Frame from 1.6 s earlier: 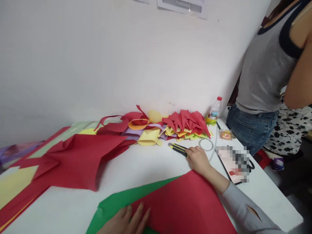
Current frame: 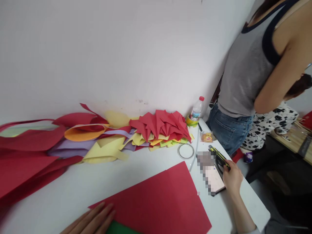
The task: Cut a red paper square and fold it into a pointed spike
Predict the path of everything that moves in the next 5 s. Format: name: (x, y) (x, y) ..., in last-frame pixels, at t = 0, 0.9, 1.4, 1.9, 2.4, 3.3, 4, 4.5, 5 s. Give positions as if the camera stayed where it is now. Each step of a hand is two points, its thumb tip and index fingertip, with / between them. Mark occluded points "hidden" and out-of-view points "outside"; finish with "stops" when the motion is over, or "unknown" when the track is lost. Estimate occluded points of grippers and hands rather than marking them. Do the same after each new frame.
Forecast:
red paper sheet with a pointed corner: hidden (152, 206) (152, 206) (148, 215) (139, 210) (136, 205) (143, 203) (143, 202) (141, 204)
large creased red paper: (19, 174) (19, 174) (19, 174) (19, 174) (19, 174) (19, 174) outside outside outside
right hand: (226, 166)/(224, 160) (208, 169)/(211, 160) (211, 183)/(224, 171) (182, 192)/(186, 175) (157, 203)/(161, 182) (159, 198)/(161, 177) (158, 198)/(160, 178) stops

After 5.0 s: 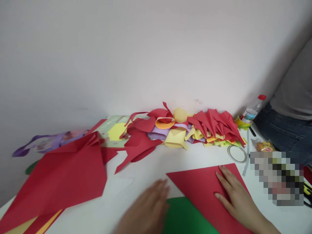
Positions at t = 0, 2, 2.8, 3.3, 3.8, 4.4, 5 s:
red paper sheet with a pointed corner: (207, 192) (206, 193) (208, 194) (207, 191) (214, 184) (210, 187) (201, 172)
left hand: (166, 205)/(175, 187) (184, 205)/(179, 182) (184, 200)/(181, 182) (184, 214)/(187, 188) (186, 221)/(189, 187) (186, 222)/(190, 191) (180, 205)/(180, 179)
right hand: (216, 193)/(215, 173) (219, 194)/(218, 173) (218, 192)/(217, 172) (217, 191)/(217, 169) (195, 230)/(190, 197) outside (238, 226)/(232, 216)

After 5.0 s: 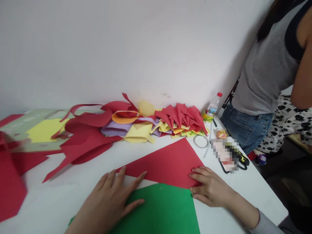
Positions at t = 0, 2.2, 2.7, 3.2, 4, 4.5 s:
red paper sheet with a pointed corner: (168, 164) (165, 191) (163, 200) (165, 201) (170, 175) (172, 174)
right hand: (194, 197)/(191, 192) (204, 198)/(185, 181) (201, 190)/(191, 196) (195, 190)/(188, 191) (188, 181)/(195, 188) (188, 181)/(190, 185)

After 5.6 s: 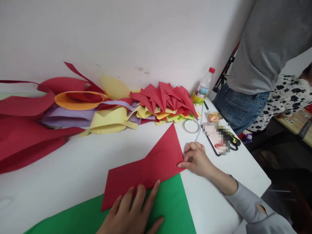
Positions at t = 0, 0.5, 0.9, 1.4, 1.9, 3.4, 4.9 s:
red paper sheet with a pointed corner: (149, 170) (148, 170) (147, 169) (147, 168) (148, 167) (152, 158) (167, 159)
right hand: (177, 166)/(185, 165) (179, 169)/(177, 154) (174, 177)/(169, 170) (175, 175)/(171, 168) (179, 163)/(176, 162) (174, 167)/(167, 162) (158, 184)/(157, 183)

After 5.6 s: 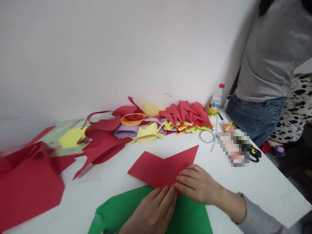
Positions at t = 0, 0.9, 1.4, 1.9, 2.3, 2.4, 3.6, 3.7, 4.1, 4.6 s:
red paper sheet with a pointed corner: (165, 169) (163, 172) (166, 172) (165, 173) (165, 172) (164, 173) (169, 174) (170, 173) stops
left hand: (167, 206)/(178, 196) (176, 200)/(182, 191) (175, 211)/(186, 184) (177, 216)/(188, 183) (180, 207)/(185, 178) (182, 214)/(186, 185) (153, 199)/(152, 168) (155, 196)/(150, 165) outside/(185, 192) outside/(165, 194)
right hand: (180, 186)/(178, 186) (186, 192)/(189, 196) (190, 184)/(195, 189) (190, 183)/(196, 184) (188, 181)/(184, 164) (189, 180)/(184, 165) (191, 177)/(186, 164) (191, 177)/(186, 164) (192, 181)/(182, 173) (187, 188)/(183, 183)

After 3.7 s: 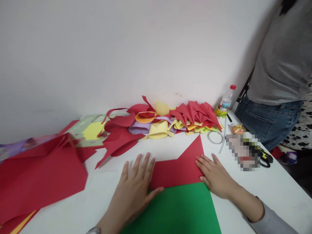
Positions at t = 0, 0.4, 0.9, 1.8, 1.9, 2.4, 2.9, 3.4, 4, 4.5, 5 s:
red paper sheet with a pointed corner: (179, 170) (179, 169) (181, 169) (180, 164) (179, 162) (180, 159) (182, 156) (180, 156) (176, 158) (176, 157) (183, 155)
left hand: (166, 190)/(161, 161) outside/(194, 190) (180, 231)/(174, 190) (174, 181)/(179, 176) (173, 181)/(180, 175) (178, 176)/(182, 174) (166, 173)/(174, 174) (165, 173)/(174, 171) (238, 207)/(239, 205) (215, 189)/(220, 194) (174, 169)/(176, 175)
right hand: (199, 176)/(194, 163) (201, 180)/(191, 172) (196, 187)/(192, 181) (194, 177)/(190, 175) unknown

